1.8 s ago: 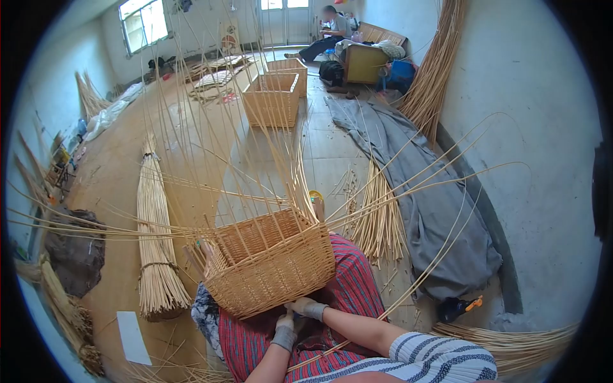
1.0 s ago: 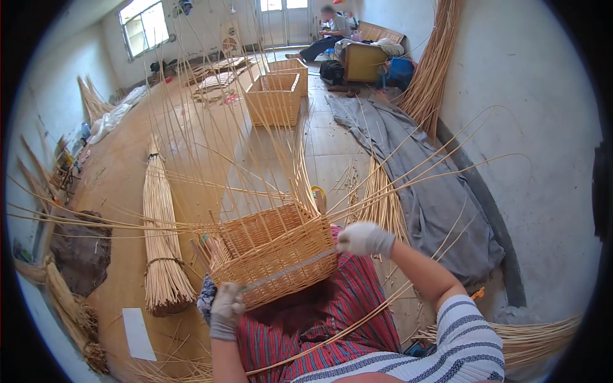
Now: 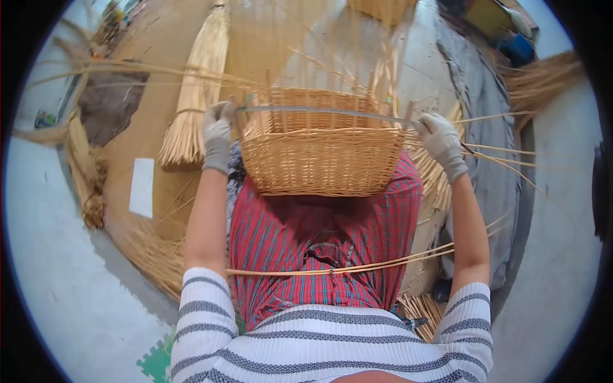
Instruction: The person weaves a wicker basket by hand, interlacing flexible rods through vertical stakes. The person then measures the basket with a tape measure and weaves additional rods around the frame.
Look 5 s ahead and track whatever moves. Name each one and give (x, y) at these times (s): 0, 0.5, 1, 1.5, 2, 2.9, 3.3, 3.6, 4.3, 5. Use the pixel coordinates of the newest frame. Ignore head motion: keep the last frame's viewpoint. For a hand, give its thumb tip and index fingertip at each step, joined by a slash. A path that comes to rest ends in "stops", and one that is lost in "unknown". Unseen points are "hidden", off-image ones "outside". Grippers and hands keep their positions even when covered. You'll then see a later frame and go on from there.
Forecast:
unfinished wicker basket with long stakes: (320, 146) (330, 144) (333, 144) (330, 142) (323, 138) (317, 136) (304, 131) (272, 140) (359, 157) (379, 165)
tape measure: (326, 111) (336, 96) (340, 99) (368, 190) (394, 185) (413, 186) (420, 218) (438, 207) outside (538, 82)
left hand: (231, 105)/(229, 104) (226, 95)/(224, 91) (225, 95)/(225, 92) (251, 151)/(233, 139) (386, 158)/(395, 131) (407, 151)/(410, 113) (393, 108)/(392, 69) (339, 134)/(287, 31) (365, 365)/(394, 358) (415, 371)/(465, 356)
right hand: (418, 124)/(424, 125) (421, 109)/(422, 109) (422, 111)/(425, 112) (404, 201)/(407, 200) (414, 198)/(414, 199) (439, 174)/(427, 174) (433, 211)/(427, 212) (459, 191)/(449, 197) outside (542, 79)/(521, 67)

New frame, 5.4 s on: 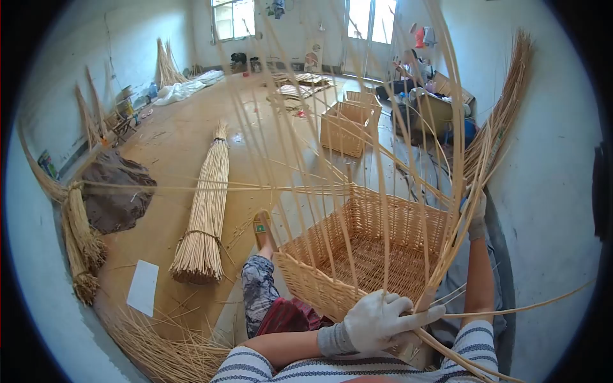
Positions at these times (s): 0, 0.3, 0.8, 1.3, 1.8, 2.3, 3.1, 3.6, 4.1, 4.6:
unfinished wicker basket with long stakes: (364, 257) (367, 255) (376, 231) (336, 229) (331, 238) (330, 239) (329, 235) (329, 232) (318, 241) (317, 245)
tape measure: (451, 176) (455, 182) (462, 190) (392, 184) (374, 204) (372, 207) (371, 209) (370, 207) (332, 278) (340, 266)
left hand: (413, 339)/(439, 307) (428, 308)/(449, 253) (350, 183)/(340, 169) (283, 191)/(277, 191) (288, 205)/(285, 204) (284, 209)/(281, 208) (279, 206)/(277, 203) (320, 256)/(316, 237) (311, 269)/(306, 257) (286, 256)/(287, 260)
right hand: (476, 187)/(466, 185) (485, 197)/(477, 197) (458, 177)/(460, 186) (384, 168)/(390, 173) (372, 190)/(374, 196) (369, 198)/(369, 205) (369, 195)/(370, 201) (370, 199)/(371, 198) (336, 265)/(325, 276) (344, 250)/(345, 263)

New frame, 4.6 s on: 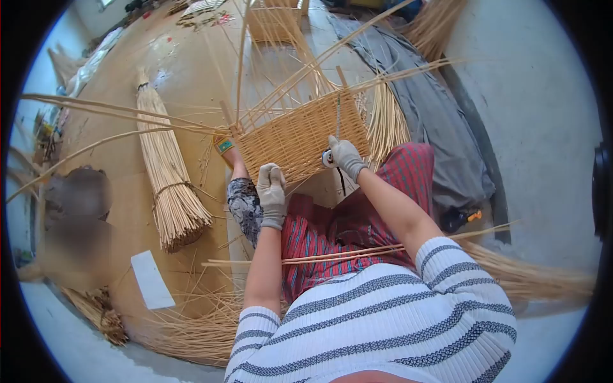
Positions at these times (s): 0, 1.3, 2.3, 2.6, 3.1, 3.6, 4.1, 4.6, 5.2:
unfinished wicker basket with long stakes: (302, 140) (327, 158) (330, 156) (320, 156) (314, 160) (323, 156) (323, 156) (323, 156) (310, 164)
tape measure: (330, 155) (348, 177) (344, 179) (349, 179) (352, 187) (334, 166) (292, 100) (321, 99) (321, 87)
left hand: (273, 166)/(276, 170) (271, 206)/(262, 199) (326, 164)/(322, 152) (313, 134)/(306, 132) (313, 127)/(307, 127) (261, 194)/(263, 189) (227, 138)/(229, 127) (222, 135)/(229, 128) (218, 170)/(221, 164)
right hand: (330, 136)/(333, 149) (333, 163)/(333, 175) (331, 169)/(330, 181) (334, 168)/(334, 184) (335, 178)/(329, 192) (355, 168)/(355, 173) (315, 91)/(319, 89) (360, 90)/(360, 90) (380, 85)/(378, 86)

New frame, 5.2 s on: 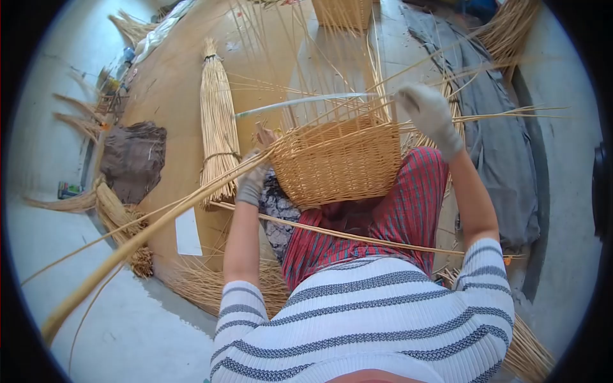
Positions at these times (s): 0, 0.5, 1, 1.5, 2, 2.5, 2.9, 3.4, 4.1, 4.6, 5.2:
tape measure: (321, 98) (441, 227) stops
left hand: (253, 152)/(258, 147) (291, 166)/(277, 153) (293, 165)/(280, 150) (304, 150)/(298, 151) (305, 149)/(299, 150) (305, 151)/(297, 151) (301, 148)/(302, 154) (298, 147)/(301, 150) (329, 129)/(328, 144) (336, 123)/(317, 120) (369, 123)/(364, 129)
right hand: (403, 96)/(403, 96) (344, 146)/(347, 149) (343, 137)/(342, 138) (347, 129)/(351, 129) (319, 152)/(324, 159) (244, 94)/(250, 89) (321, 115)/(318, 107) (300, 104)/(303, 76) (324, 82)/(319, 69) (383, 123)/(382, 119) (395, 92)/(390, 85)

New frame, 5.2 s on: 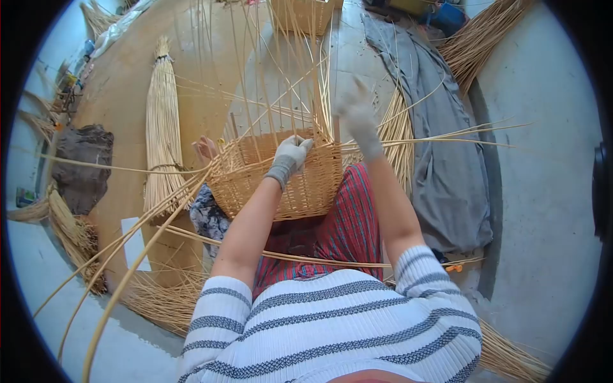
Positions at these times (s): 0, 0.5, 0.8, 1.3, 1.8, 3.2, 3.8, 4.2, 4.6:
unfinished wicker basket with long stakes: (275, 175) (280, 175) (280, 167) (275, 141) (277, 144) (268, 153) (268, 170) (257, 172) (242, 177)
left hand: (312, 141)/(306, 147) (232, 178)/(224, 178) (215, 140)/(211, 139) (216, 116)/(218, 121) (214, 120)/(215, 124) (299, 138)/(292, 121) (215, 159)/(201, 154) (222, 152)/(208, 146) (220, 146)/(207, 141)
right hand: (342, 110)/(337, 101) (319, 163)/(327, 142) (316, 141)/(324, 118) (305, 101)/(316, 92) (304, 98)/(318, 94) (306, 119)/(314, 100) (309, 141)/(316, 115) (172, 153)/(171, 144) (164, 149)/(182, 142)

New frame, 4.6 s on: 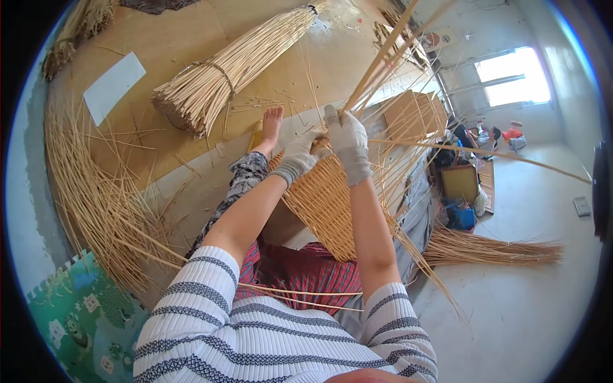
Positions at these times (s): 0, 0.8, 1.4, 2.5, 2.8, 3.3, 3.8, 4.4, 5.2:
unfinished wicker basket with long stakes: (328, 199) (335, 209) (338, 208) (330, 211) (336, 215) (337, 216) (337, 218) (335, 214) (345, 218)
left hand: (327, 153)/(321, 135) (322, 143)/(323, 131) (322, 148)/(320, 137) (320, 155)/(320, 142) (326, 155)/(320, 144) (350, 182)/(342, 178) (356, 182)/(346, 175) (368, 201)/(358, 199) (383, 228)/(390, 204)
right hand: (329, 108)/(334, 123) (329, 115)/(324, 126) (366, 188)/(363, 187) (369, 139)/(382, 130) (378, 199)/(376, 197) (376, 209)/(377, 211) (385, 213)/(391, 207) (388, 212)/(395, 209) (409, 240)/(409, 240)

